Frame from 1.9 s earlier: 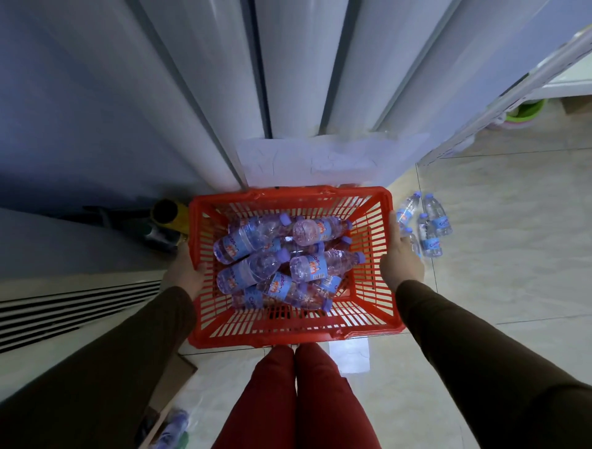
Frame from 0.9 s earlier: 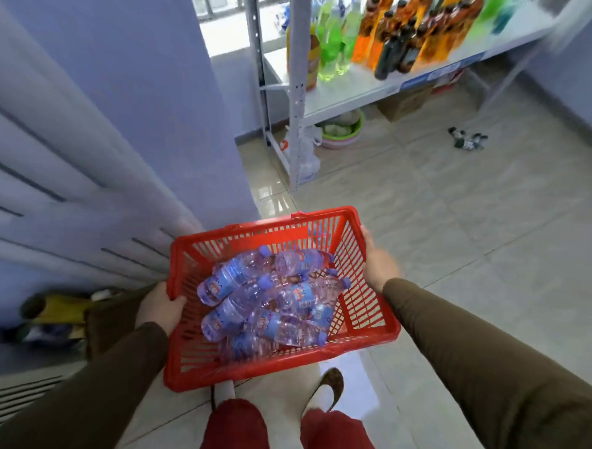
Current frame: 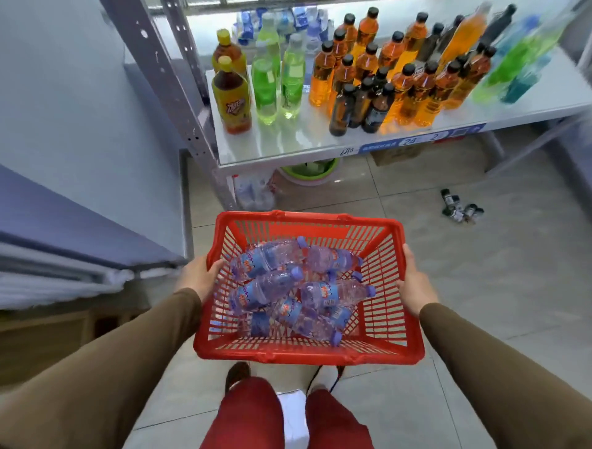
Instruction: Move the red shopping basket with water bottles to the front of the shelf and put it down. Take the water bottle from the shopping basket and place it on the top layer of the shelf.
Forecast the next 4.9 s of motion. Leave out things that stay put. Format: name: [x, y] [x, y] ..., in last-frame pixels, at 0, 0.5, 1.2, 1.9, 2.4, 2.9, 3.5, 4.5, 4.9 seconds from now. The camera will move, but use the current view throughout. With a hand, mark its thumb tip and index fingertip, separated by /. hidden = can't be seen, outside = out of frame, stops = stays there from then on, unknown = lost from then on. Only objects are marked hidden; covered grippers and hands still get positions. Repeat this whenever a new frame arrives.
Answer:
red shopping basket: [310, 287] [329, 255] [329, 240] stops
water bottle with blue cap: [266, 258] [266, 258] [266, 258] [266, 258] [298, 230] [298, 228] [298, 207] outside outside
water bottle with blue cap: [265, 289] [265, 289] [265, 289] [265, 289] [289, 263] [313, 237] [362, 170] outside outside
left hand: [223, 258]/[220, 262] [258, 238]/[252, 242] [281, 230]/[276, 235] [289, 221]/[280, 210] [302, 227]/[296, 214] [307, 226]/[298, 215] [324, 197]/[310, 184] outside outside
right hand: [393, 276]/[405, 244] [392, 221]/[394, 216] [365, 214]/[372, 207] [336, 230]/[338, 221] unknown

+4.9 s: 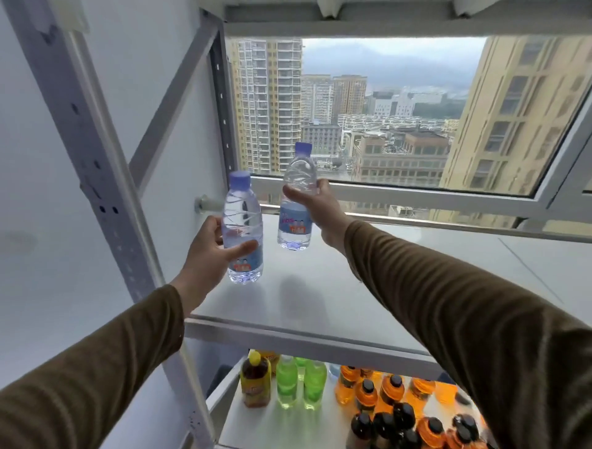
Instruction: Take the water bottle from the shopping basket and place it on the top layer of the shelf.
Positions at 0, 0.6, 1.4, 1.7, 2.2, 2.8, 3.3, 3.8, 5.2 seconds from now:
water bottle with blue cap: [242, 229] [239, 206] [241, 201] [242, 200] [242, 193] stops
water bottle with blue cap: [297, 198] [264, 193] [259, 189] [260, 189] [259, 181] stops
left hand: [256, 241]/[238, 224] [252, 214]/[238, 203] [253, 206]/[238, 197] [254, 205]/[239, 195] [247, 226]/[225, 196] [291, 352]/[286, 303] outside outside outside
right hand: [283, 193]/[302, 187] [247, 189]/[266, 180] [256, 183]/[259, 180] [258, 183]/[259, 179] [286, 201]/[294, 190] [342, 337]/[349, 301] outside outside outside

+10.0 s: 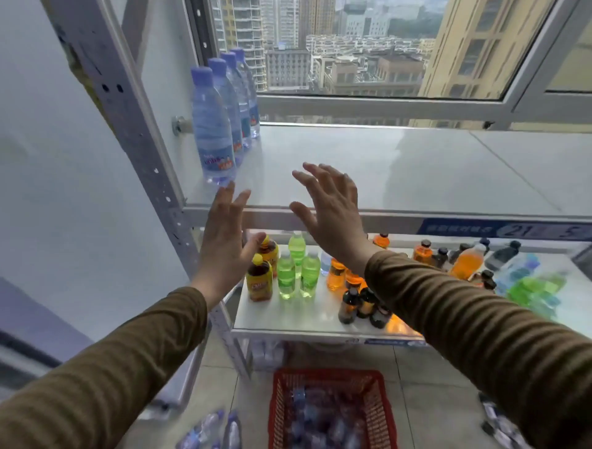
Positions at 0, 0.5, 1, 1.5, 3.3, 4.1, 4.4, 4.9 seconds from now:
water bottle with blue cap: hidden [316, 419] [316, 419] [316, 419] [322, 424] [295, 390] [287, 322] [301, 180]
water bottle with blue cap: hidden outside outside outside [325, 448] [330, 364] [333, 289] [373, 138]
left hand: [262, 233]/[245, 190] [308, 362]/[301, 325] outside/[309, 421] [315, 444]/[308, 421] [318, 434]/[313, 415] [307, 402]/[292, 384] [303, 338]/[281, 317] [325, 201]/[291, 180]
right hand: [294, 203]/[298, 175] [358, 343]/[360, 318] [380, 421]/[380, 403] [353, 438]/[355, 433] [332, 425]/[332, 446] [322, 359]/[330, 345] [322, 288]/[325, 271] [366, 111]/[356, 100]

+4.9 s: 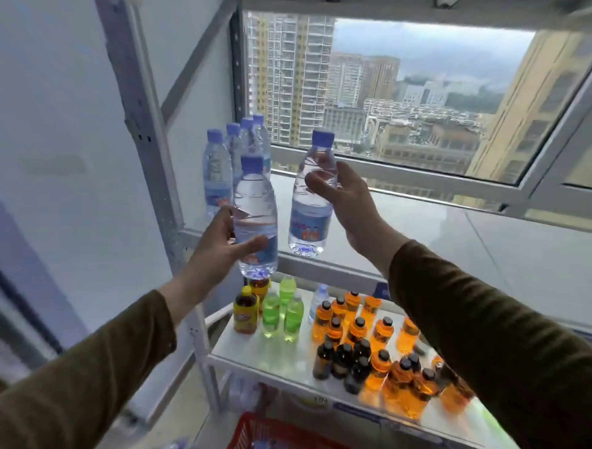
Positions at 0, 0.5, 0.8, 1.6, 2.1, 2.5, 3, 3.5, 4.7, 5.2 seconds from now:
water bottle with blue cap: [255, 218] [276, 162] [275, 159] [276, 162] [274, 160] [274, 159] stops
water bottle with blue cap: [313, 195] [315, 152] [298, 150] [288, 153] [286, 153] [287, 152] stops
left hand: [269, 238]/[253, 218] [288, 173]/[270, 165] [286, 169]/[270, 160] [285, 167]/[267, 158] [281, 169]/[262, 151] [282, 171]/[262, 149] [277, 179]/[256, 152] [259, 229]/[253, 207] [229, 436]/[238, 413] outside/[267, 438]
right hand: [306, 175]/[314, 165] [311, 138]/[314, 132] [295, 140]/[298, 135] [283, 143]/[283, 136] [283, 142]/[283, 138] [283, 142]/[284, 138] [299, 154]/[307, 141] [298, 220]/[306, 199] outside/[293, 448] outside

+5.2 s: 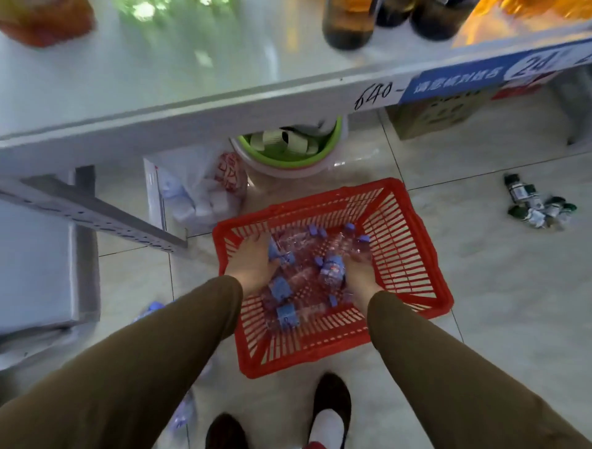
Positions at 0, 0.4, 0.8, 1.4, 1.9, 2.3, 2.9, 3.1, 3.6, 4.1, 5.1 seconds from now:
water bottle with blue cap: [291, 244] [291, 244] [290, 247] [288, 252] [284, 163] hidden hidden hidden hidden hidden hidden
left hand: [279, 258]/[274, 237] [283, 254]/[275, 234] [284, 255]/[278, 235] [296, 274]/[289, 255] [345, 203]/[287, 149] unknown
right hand: [341, 255]/[340, 256] [339, 243]/[341, 245] [330, 241]/[336, 239] [332, 236]/[345, 227] [485, 14]/outside unknown

